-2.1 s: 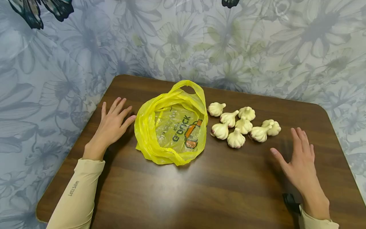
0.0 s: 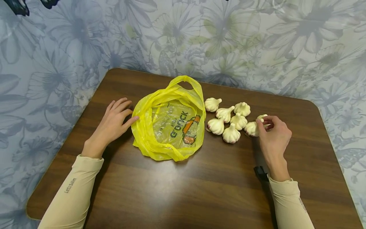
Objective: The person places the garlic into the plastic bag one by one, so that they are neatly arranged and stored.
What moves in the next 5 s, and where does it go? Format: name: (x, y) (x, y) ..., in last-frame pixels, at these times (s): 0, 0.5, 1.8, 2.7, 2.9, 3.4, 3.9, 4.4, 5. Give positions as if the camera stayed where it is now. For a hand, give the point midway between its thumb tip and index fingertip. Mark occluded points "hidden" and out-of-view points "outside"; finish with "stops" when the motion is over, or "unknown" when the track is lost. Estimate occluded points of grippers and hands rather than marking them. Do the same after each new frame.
white garlic bulb: (252, 129) (254, 128) (253, 113) (231, 102) (224, 102) (206, 101) (193, 98) (177, 99) (168, 102)
right hand: (262, 119) (264, 117) (266, 101) (241, 91) (234, 90) (213, 88) (198, 85) (181, 86) (168, 90)

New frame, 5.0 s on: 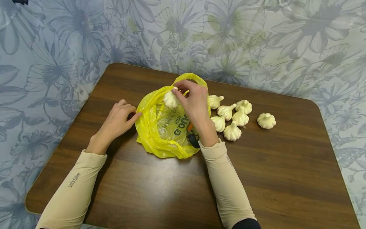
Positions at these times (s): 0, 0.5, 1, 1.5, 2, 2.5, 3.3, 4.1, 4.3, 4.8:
white garlic bulb: (172, 99) (166, 104) (167, 108) (166, 108) (167, 107) stops
right hand: (172, 87) (166, 93) (166, 98) (166, 99) (168, 95) (173, 92) (180, 89) (192, 97) (199, 100) (219, 109)

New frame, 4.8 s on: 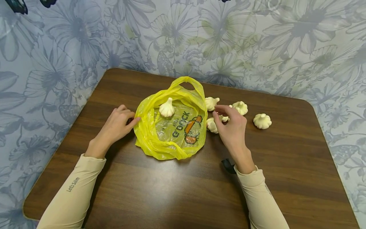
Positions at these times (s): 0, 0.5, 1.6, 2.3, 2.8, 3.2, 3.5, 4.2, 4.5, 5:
white garlic bulb: (229, 132) (229, 132) (228, 134) (230, 129) (227, 121) (219, 115) (217, 114) (199, 102) (192, 99) (185, 102)
right hand: (215, 110) (228, 111) (228, 122) (232, 115) (232, 108) (223, 102) (221, 100) (202, 87) (195, 85) (187, 91)

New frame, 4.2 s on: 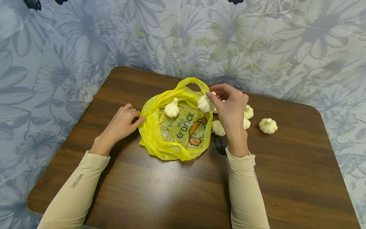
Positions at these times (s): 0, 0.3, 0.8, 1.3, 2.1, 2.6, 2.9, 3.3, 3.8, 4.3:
white garlic bulb: (206, 104) (199, 101) (192, 103) (187, 107) stops
right hand: (210, 89) (202, 87) (193, 92) (189, 98) (188, 98) (190, 96) (194, 96) (205, 101) (211, 105) (224, 111)

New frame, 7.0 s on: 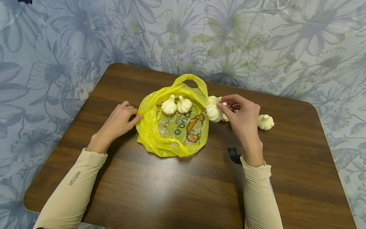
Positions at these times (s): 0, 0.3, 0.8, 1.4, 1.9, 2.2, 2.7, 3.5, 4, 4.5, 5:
white garlic bulb: (214, 113) (202, 110) (183, 106) (164, 114) (160, 120) stops
right hand: (220, 102) (208, 99) (186, 94) (163, 103) (158, 111) (158, 110) (168, 100) (174, 100) (182, 104) (207, 105) (218, 104)

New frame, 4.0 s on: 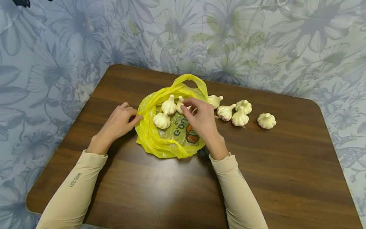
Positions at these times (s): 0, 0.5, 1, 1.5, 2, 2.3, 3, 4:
right hand: (182, 104) (206, 105) (218, 104) (244, 106) (260, 106) (264, 107) (266, 111) (270, 110)

